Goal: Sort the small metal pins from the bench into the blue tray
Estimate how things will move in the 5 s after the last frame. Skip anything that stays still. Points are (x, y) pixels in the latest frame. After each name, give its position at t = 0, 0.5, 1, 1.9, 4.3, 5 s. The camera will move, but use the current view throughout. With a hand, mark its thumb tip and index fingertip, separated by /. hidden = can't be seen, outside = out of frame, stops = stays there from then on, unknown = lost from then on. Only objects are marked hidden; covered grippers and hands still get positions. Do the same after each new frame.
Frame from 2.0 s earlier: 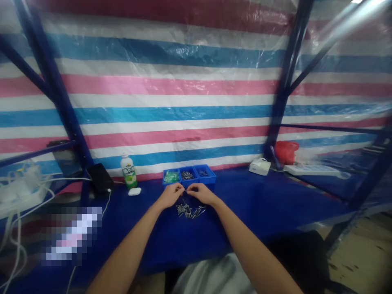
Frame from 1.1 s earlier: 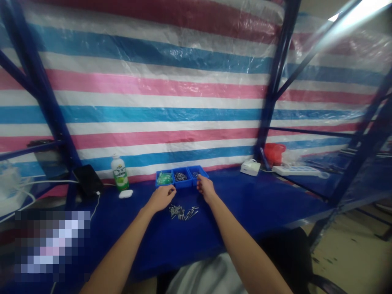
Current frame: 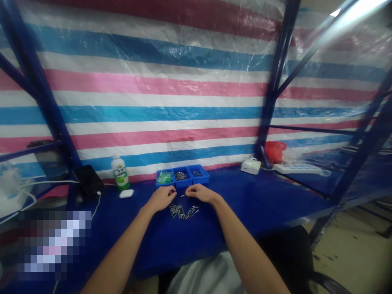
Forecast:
small metal pin: (183, 195) (182, 187) (189, 181) hidden hidden hidden
right hand: (186, 195)/(185, 197) (185, 187)/(183, 185) (189, 179)/(189, 184) (181, 198)/(179, 199) unknown

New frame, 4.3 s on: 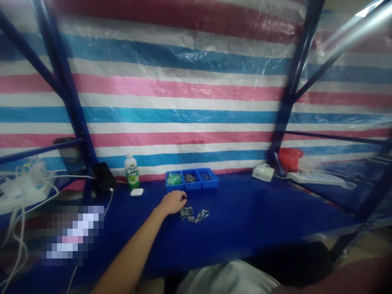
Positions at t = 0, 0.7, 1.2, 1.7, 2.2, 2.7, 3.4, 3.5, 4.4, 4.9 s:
small metal pin: hidden hidden (193, 208) (193, 193) (202, 183) hidden hidden hidden hidden hidden
small metal pin: hidden hidden hidden hidden hidden hidden (205, 209) (205, 208) (195, 198) (194, 195)

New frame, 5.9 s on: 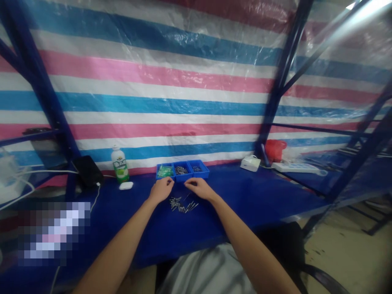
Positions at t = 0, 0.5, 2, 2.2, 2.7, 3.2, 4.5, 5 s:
small metal pin: hidden hidden hidden hidden hidden (184, 199) (184, 181) (192, 183)
left hand: (174, 181)/(174, 183) (180, 190)/(181, 189) (179, 190)/(180, 189) (179, 190)/(180, 189) (180, 191)/(181, 189) (180, 191)/(181, 190) (183, 182)/(182, 187) (176, 176)/(174, 182)
right hand: (185, 184)/(184, 184) (190, 189)/(187, 190) (187, 181)/(185, 180) (188, 210)/(183, 203) (187, 206)/(186, 205) (187, 200)/(183, 198) (185, 185)/(182, 180) (193, 174)/(195, 181)

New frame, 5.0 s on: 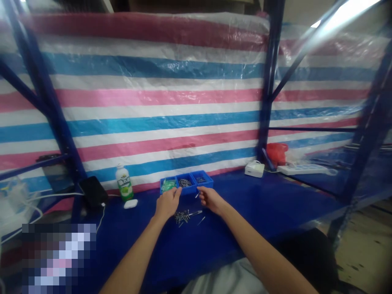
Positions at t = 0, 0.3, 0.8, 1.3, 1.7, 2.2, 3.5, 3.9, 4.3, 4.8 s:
small metal pin: hidden hidden (191, 211) (190, 198) (190, 197) (196, 198) (193, 194) (196, 191) hidden hidden
small metal pin: hidden hidden hidden hidden hidden (199, 210) (199, 210) (197, 211) (196, 211) (188, 198)
left hand: (180, 188)/(179, 196) (179, 195)/(176, 199) (182, 199)/(178, 203) (191, 199)/(191, 199) (190, 198)/(190, 200) (184, 192)/(185, 196) (191, 207)/(190, 206) (189, 205)/(190, 206) (186, 205)/(190, 205) (181, 200)/(182, 204)
right hand: (197, 186)/(200, 192) (193, 194)/(193, 198) (193, 213)/(192, 213) (191, 200)/(191, 199) (192, 194)/(194, 195) (196, 191)/(202, 196) (196, 190)/(195, 189) (197, 185)/(197, 189) (196, 209)/(196, 208) (191, 199)/(187, 200)

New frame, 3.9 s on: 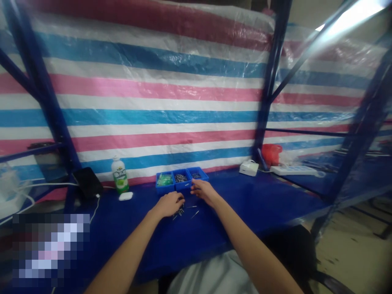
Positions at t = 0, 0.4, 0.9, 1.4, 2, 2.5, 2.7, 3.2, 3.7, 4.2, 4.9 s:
small metal pin: (192, 204) (191, 205) (183, 192) (193, 179) hidden hidden hidden hidden hidden hidden hidden
small metal pin: (194, 207) (194, 207) (194, 207) (194, 207) (194, 207) (191, 206) (188, 199) (189, 185) (192, 186) hidden hidden
left hand: (184, 199)/(184, 200) (181, 199)/(185, 199) (176, 194)/(177, 198) (176, 193)/(177, 197) (177, 193)/(177, 198) (177, 194)/(178, 197) (177, 194)/(178, 197) (178, 195)/(179, 197) (178, 195)/(178, 197) (179, 196)/(179, 197) (179, 193)/(179, 197)
right hand: (193, 180)/(193, 184) (190, 203)/(191, 202) (186, 193)/(183, 195) (194, 184)/(191, 178) (194, 179)/(192, 184) (189, 206)/(188, 206) (191, 200)/(185, 200) (193, 181)/(191, 180) (194, 179)/(198, 185) (191, 181)/(188, 183) (187, 198)/(185, 199)

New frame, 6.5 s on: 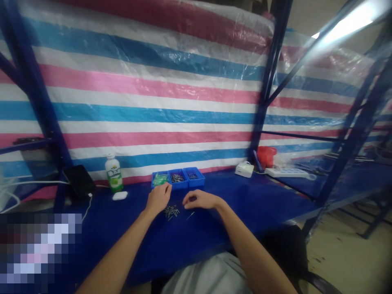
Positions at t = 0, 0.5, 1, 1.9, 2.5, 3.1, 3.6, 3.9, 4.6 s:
small metal pin: (190, 215) (183, 199) (182, 188) hidden hidden hidden hidden hidden hidden
bunch of small metal pins: (171, 212) (171, 212) (171, 212) (171, 212) (175, 205) (180, 205) stops
left hand: (171, 185)/(171, 191) (173, 187)/(171, 193) (175, 189)/(174, 194) (170, 184)/(169, 190) (167, 182)/(166, 188) (178, 206)/(179, 200) (180, 209)/(179, 201) (181, 208)/(180, 200) (180, 192)/(180, 191)
right hand: (186, 208)/(184, 206) (185, 199)/(181, 200) (183, 187)/(182, 184) (177, 194)/(176, 192) (170, 208)/(172, 203) (184, 204)/(187, 203) (185, 204)/(186, 201) (185, 207)/(188, 201) (183, 192)/(180, 189)

